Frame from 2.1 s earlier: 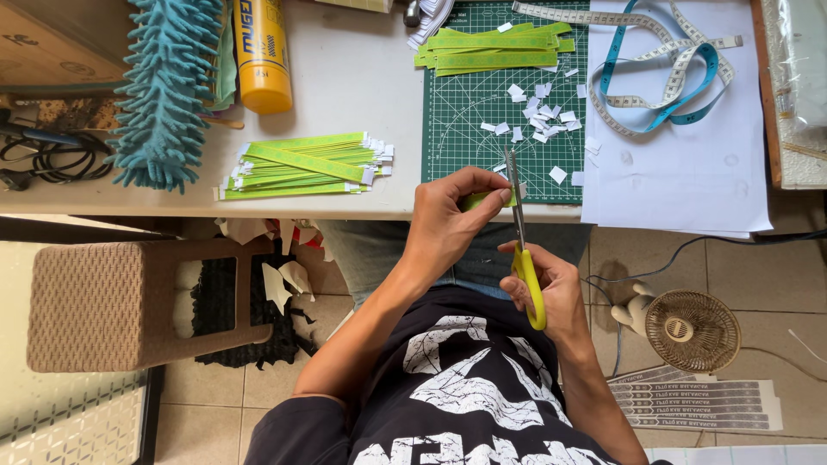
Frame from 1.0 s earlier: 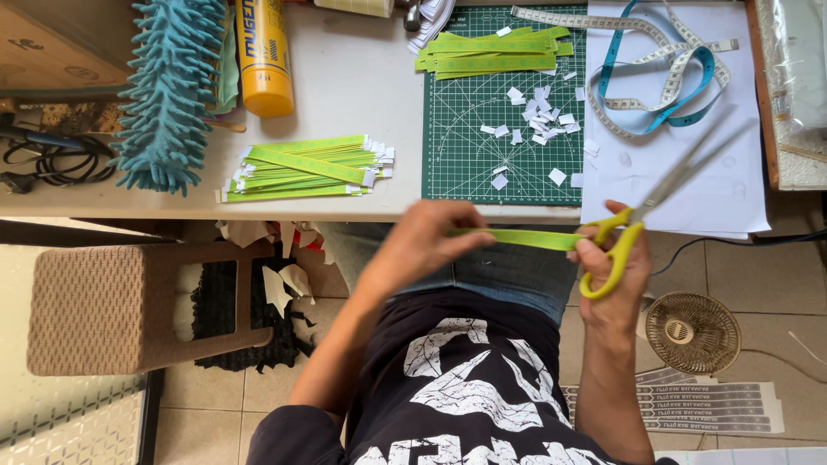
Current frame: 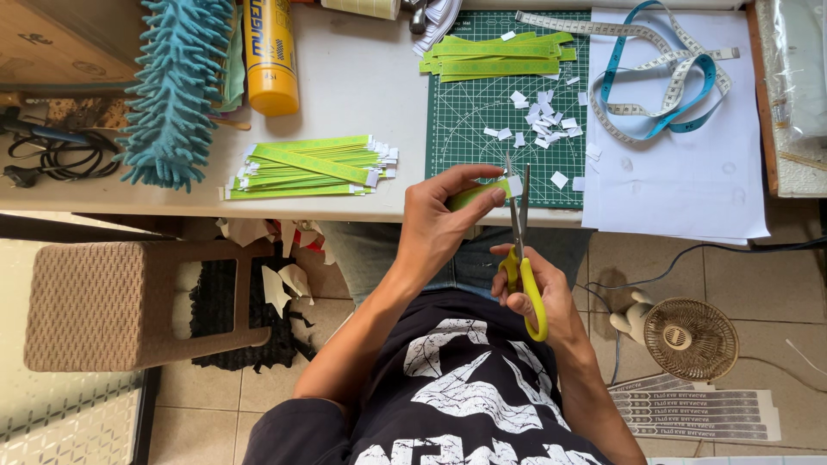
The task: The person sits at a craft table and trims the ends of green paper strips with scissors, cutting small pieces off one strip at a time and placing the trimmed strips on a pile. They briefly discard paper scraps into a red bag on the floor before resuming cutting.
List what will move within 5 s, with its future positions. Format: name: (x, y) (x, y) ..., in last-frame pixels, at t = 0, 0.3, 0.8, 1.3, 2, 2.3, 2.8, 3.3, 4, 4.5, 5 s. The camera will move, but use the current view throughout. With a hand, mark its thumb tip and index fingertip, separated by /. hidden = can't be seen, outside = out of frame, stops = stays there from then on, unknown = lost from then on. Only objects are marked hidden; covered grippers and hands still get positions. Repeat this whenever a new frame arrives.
yellow-handled scissors: (521, 248) (531, 248) (532, 243) (533, 242) (535, 244) (535, 243) (536, 242) (553, 235) (589, 233) (714, 205) (627, 230)
green paper strip: (473, 196) (496, 214) (497, 211) (497, 209) (499, 211) (498, 209) (497, 207) (515, 203) (550, 198) outside hidden
left hand: (497, 200)/(498, 182) (519, 214)/(521, 201) (522, 211)/(525, 197) (522, 209)/(525, 196) (526, 211)/(528, 195) (525, 209)/(527, 194) (526, 205)/(528, 191) (543, 204)/(547, 187) (565, 178)/(570, 168) outside (477, 95)/(478, 88)
right hand: (517, 301)/(499, 258) (524, 289)/(510, 253) (522, 285)/(511, 247) (518, 281)/(513, 249) (518, 283)/(516, 254) (518, 282)/(516, 254) (516, 282)/(515, 253) (536, 276)/(531, 247) (567, 261)/(560, 234) (689, 252)/(671, 217) (607, 269)/(598, 241)

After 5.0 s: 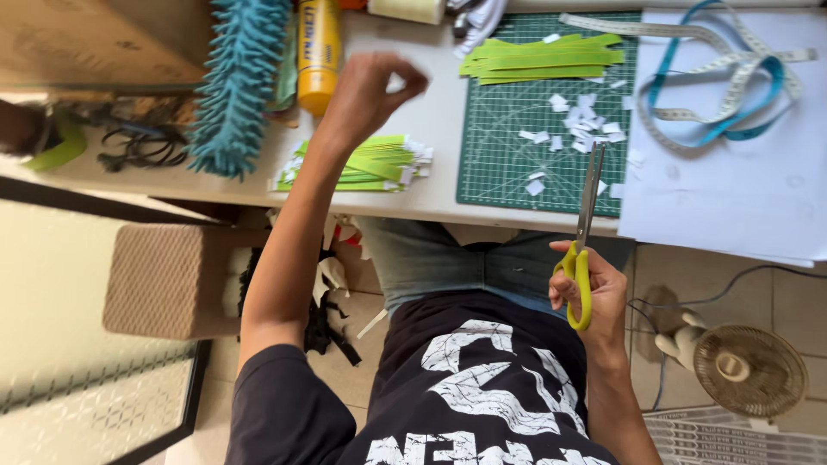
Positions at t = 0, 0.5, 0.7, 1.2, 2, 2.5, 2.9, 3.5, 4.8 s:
yellow-handled scissors: (581, 238) (528, 250) (518, 249) (513, 248) (504, 244) stops
green paper strip: hidden hidden (342, 149) (382, 123) (464, 201) (466, 205) (464, 207) stops
left hand: (422, 88)/(424, 80) (359, 148)/(355, 146) (354, 146)/(353, 142) (396, 130)/(388, 122) (485, 202)/(487, 186) (490, 206)/(490, 194) stops
right hand: (554, 278)/(554, 248) (501, 287)/(504, 258) (495, 288)/(497, 258) (490, 288)/(494, 256) (484, 290)/(484, 247) (481, 286)/(487, 244) (478, 287)/(487, 246) (478, 284)/(487, 252) (476, 283)/(485, 255)

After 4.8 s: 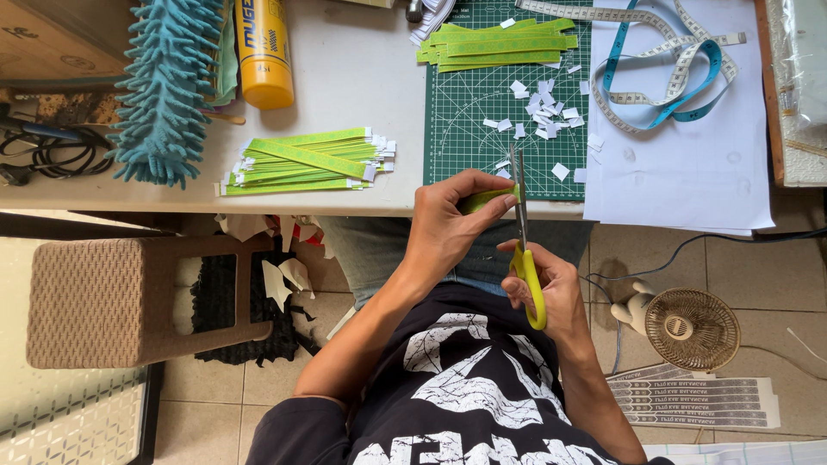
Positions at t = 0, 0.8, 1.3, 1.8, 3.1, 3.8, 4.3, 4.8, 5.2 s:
yellow-handled scissors: (522, 239) (521, 239) (541, 227) (591, 218) (514, 249) stops
green paper strip: (481, 199) (478, 197) (483, 195) (514, 254) (463, 210) (461, 213) stops
left hand: (510, 200)/(510, 184) (508, 196)/(507, 181) (509, 189)/(512, 179) (527, 261)/(540, 232) (491, 203)/(494, 190) stops
right hand: (500, 284)/(500, 250) (498, 283)/(501, 251) (515, 268)/(513, 232) (547, 257)/(562, 214) (503, 304)/(488, 252) (494, 298)/(488, 249) (492, 295)/(490, 254) stops

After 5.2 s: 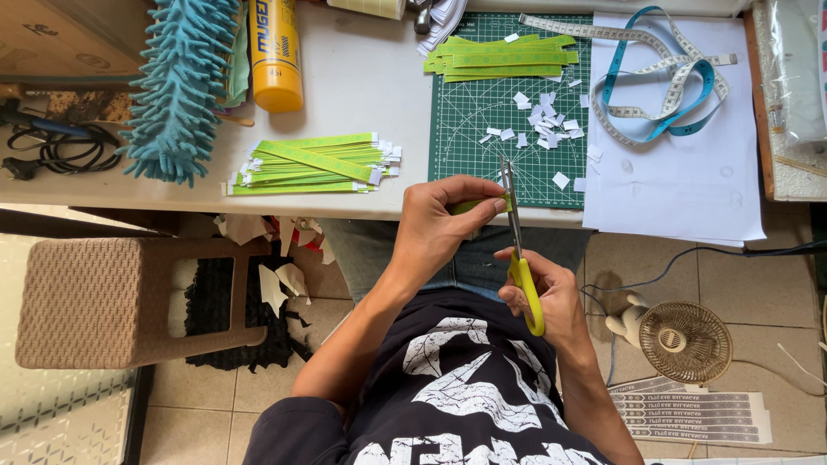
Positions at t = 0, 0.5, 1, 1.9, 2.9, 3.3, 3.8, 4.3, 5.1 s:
yellow-handled scissors: (517, 247) (517, 246) (515, 247) (711, 283) (633, 265) (620, 266) (616, 252) (620, 262) (610, 256)
left hand: (498, 204)/(502, 189) (497, 203)/(500, 188) (491, 199)/(492, 186) outside (579, 46)/(570, 43) (561, 40)/(559, 33) (566, 36)/(556, 30) (584, 57)/(582, 55) (557, 70)/(567, 49)
right hand: (496, 294)/(497, 257) (496, 292)/(498, 257) (497, 288)/(498, 261) (680, 313)/(680, 287) (616, 296)/(614, 269) (602, 295)/(601, 269) (598, 281)/(596, 257) (603, 291)/(601, 266) (594, 283)/(592, 259)

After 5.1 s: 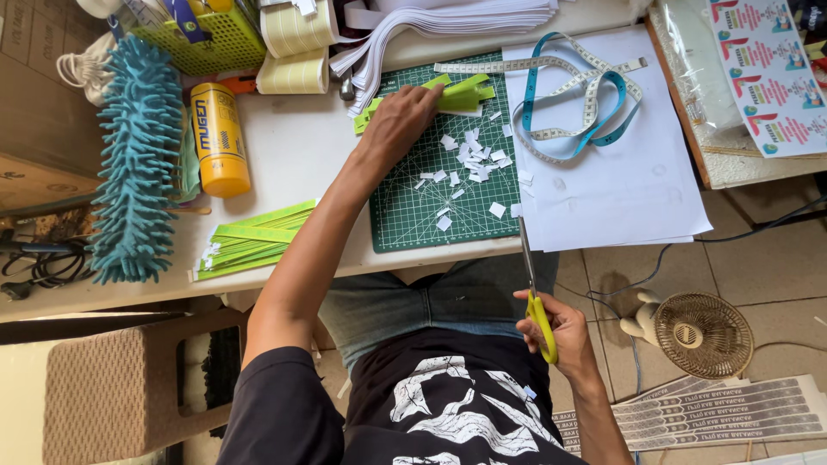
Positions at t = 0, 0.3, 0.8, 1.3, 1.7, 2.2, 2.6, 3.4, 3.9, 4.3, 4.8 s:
yellow-handled scissors: (532, 289) (527, 287) (518, 283) (538, 285) (551, 298) (572, 294) (570, 292) (574, 277) (610, 153) (561, 160) (561, 160)
white paper scraps: (473, 160) (473, 160) (473, 160) (476, 165) (496, 172) (486, 186) (473, 204) (449, 188) (435, 195) (435, 195) (415, 183)
left hand: (437, 105)/(440, 83) (432, 91)/(433, 81) (442, 92)/(437, 77) (470, 142)/(465, 107) (495, 143)/(509, 118) (522, 223)/(522, 197) (488, 216)/(481, 207) (506, 218)/(509, 183) (377, 183)/(393, 168) (375, 239)/(354, 200) (361, 210)/(350, 176)
right hand: (517, 323)/(516, 295) (513, 321)/(511, 293) (504, 317)/(503, 289) (521, 319)/(520, 290) (532, 333)/(534, 302) (550, 328)/(553, 298) (548, 324)/(550, 296) (550, 307)/(562, 275) (606, 188)/(634, 166) (445, 213)/(460, 163) (371, 186)/(367, 157)

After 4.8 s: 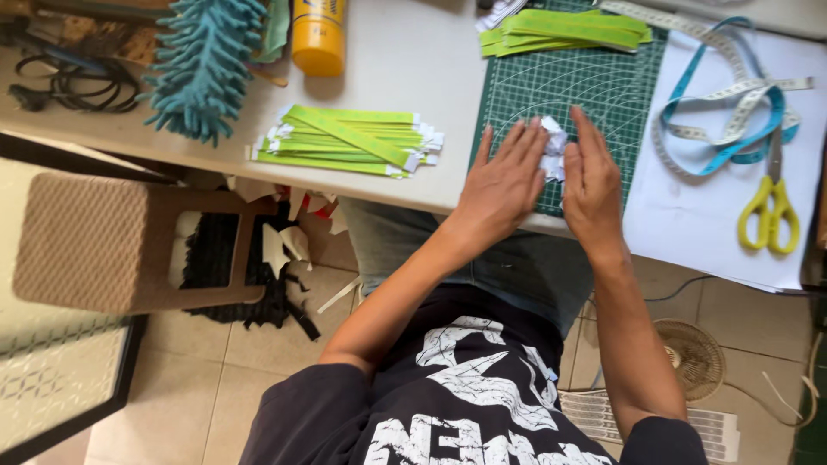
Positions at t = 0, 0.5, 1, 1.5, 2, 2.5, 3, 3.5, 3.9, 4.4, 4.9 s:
white paper scraps: (553, 149) (536, 178) (524, 223) (514, 258) (505, 256) (392, 245) hidden hidden hidden hidden hidden
left hand: (544, 170)/(546, 126) (529, 243)/(565, 265) (522, 221)/(554, 238) (514, 225)/(540, 235) (508, 226)/(524, 237) (365, 217)/(364, 233) (294, 251)/(300, 259) (275, 115)/(282, 115) (301, 99)/(309, 100) (296, 136)/(294, 139) (316, 162)/(312, 181)
right hand: (569, 147)/(575, 111) (539, 163)/(525, 145) (526, 216)/(515, 192) (549, 231)/(548, 208) (536, 293)/(534, 298) (485, 269)/(481, 262) (445, 258)/(444, 252) (469, 215)/(469, 209) (484, 211)/(483, 204) (486, 224)/(485, 217) (484, 220)/(483, 213)

